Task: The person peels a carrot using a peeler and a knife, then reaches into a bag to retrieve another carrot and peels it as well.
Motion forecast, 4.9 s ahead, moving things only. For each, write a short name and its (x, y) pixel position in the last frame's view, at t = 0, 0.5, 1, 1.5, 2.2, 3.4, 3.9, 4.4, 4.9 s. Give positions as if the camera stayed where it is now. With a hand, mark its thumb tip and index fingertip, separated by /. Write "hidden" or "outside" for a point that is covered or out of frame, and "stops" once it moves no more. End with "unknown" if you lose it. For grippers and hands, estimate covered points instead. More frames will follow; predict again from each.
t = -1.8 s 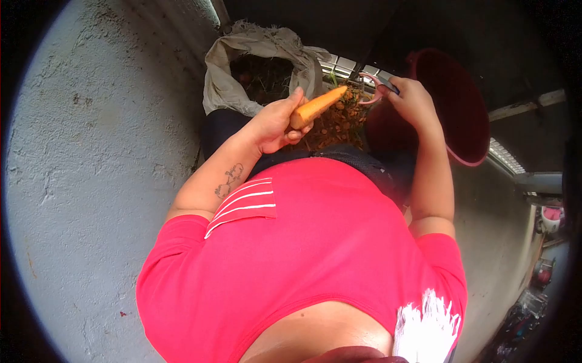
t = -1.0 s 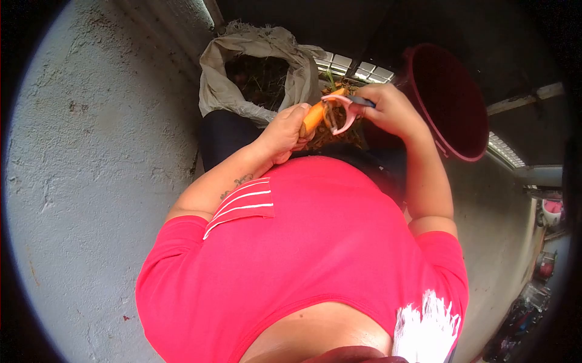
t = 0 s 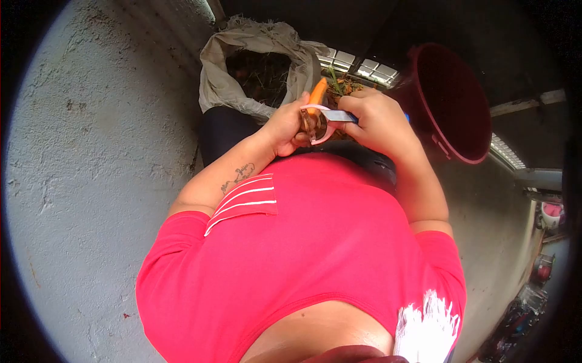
orange carrot: (315, 102) (315, 114) (317, 102) (311, 111) (316, 108) (316, 103) (307, 105) (308, 122) (305, 109)
pink Y-shaped peeler: (329, 123) (362, 99) (336, 122) (357, 102) (324, 127) (327, 124) (361, 95) (342, 115) (333, 121)
blue-handled knife: (350, 117) (379, 93) (356, 114) (373, 99) (342, 120) (346, 113) (378, 91) (360, 107) (351, 112)
left hand: (304, 90)/(321, 115) (305, 97)/(317, 122) (308, 96)/(318, 113) (300, 99)/(312, 107) (307, 98)/(323, 117) (304, 100)/(320, 115) (298, 94)/(313, 115) (303, 105)/(314, 129) (300, 101)/(312, 119)
right hand: (339, 122)/(348, 114) (365, 102)/(372, 94) (342, 119)/(351, 110) (362, 104)/(367, 98) (332, 125)/(338, 116) (333, 121)/(340, 110) (366, 98)/(376, 95) (348, 113)/(353, 104) (340, 117)/(348, 110)

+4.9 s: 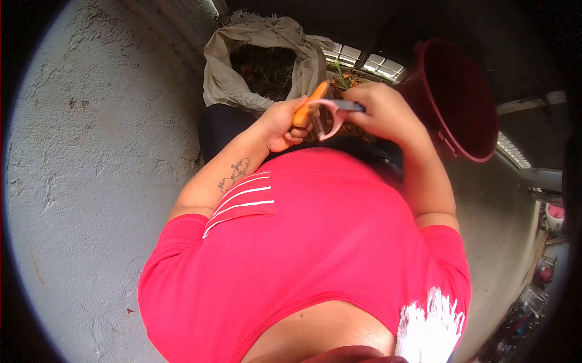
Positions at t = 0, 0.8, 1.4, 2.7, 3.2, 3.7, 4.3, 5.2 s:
pink Y-shaped peeler: (338, 116) (371, 80) (340, 114) (359, 104) (325, 125) (344, 105) (358, 103) (379, 78)
blue-handled knife: (356, 107) (384, 75) (358, 105) (377, 101) (344, 116) (361, 98) (377, 98) (392, 72)
left hand: (304, 96)/(317, 114) (305, 97)/(313, 121) (308, 104)/(316, 126) (294, 91)/(314, 98) (288, 91)/(308, 107) (296, 98)/(316, 111) (298, 93)/(321, 110) (296, 99)/(321, 115)
right hand: (345, 112)/(353, 106) (374, 79)/(384, 76) (348, 112)/(352, 102) (366, 104)/(378, 101) (334, 121)/(343, 112) (355, 103)/(358, 95) (370, 102)/(376, 99) (386, 77)/(394, 74)

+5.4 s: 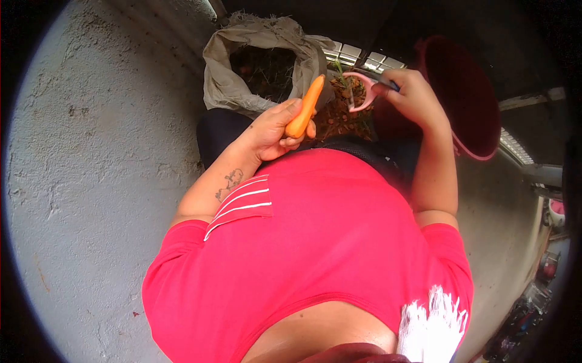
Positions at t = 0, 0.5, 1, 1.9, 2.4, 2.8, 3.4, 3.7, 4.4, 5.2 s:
orange carrot: (306, 107) (312, 116) (306, 114) (305, 88) (313, 97) (318, 98) (315, 106) (309, 92) (305, 105) (306, 113)
pink Y-shaped peeler: (370, 90) (340, 117) (378, 93) (337, 86) (310, 83) (311, 84) (317, 124) (327, 102) (370, 87) (333, 118)
blue-handled knife: (392, 84) (358, 107) (398, 88) hidden hidden hidden (359, 122) (356, 109) (385, 106) (356, 113)
left hand: (298, 97)/(317, 110) (305, 105)/(320, 114) (298, 106)/(312, 118) (311, 96)/(301, 90) (313, 106)/(303, 96) (312, 109)/(307, 94) (327, 114)/(313, 112) (325, 92)/(323, 94) (300, 90)/(320, 96) (295, 99)/(316, 101)
right hand: (378, 90)/(386, 86) (350, 110)/(356, 102) (382, 92)/(395, 90) (346, 106)/(351, 79) (335, 111)/(331, 78) (339, 112)/(332, 86) (359, 91)/(346, 82) (332, 108)/(332, 101) (370, 91)/(366, 85) (339, 117)/(344, 116)

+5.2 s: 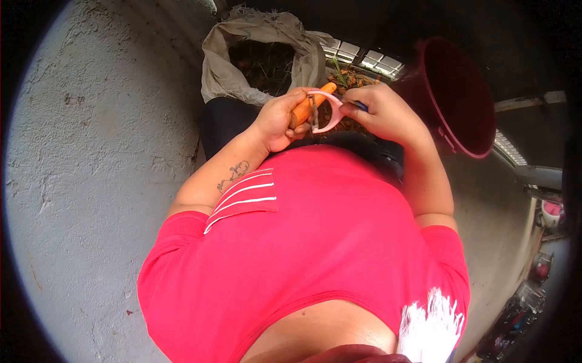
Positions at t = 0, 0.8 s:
orange carrot: (310, 105) (315, 118)
pink Y-shaped peeler: (337, 110) (350, 112)
left hand: (300, 91)/(319, 94) (306, 102)/(325, 107)
right hand: (344, 109)/(348, 108) (358, 110)/(361, 102)

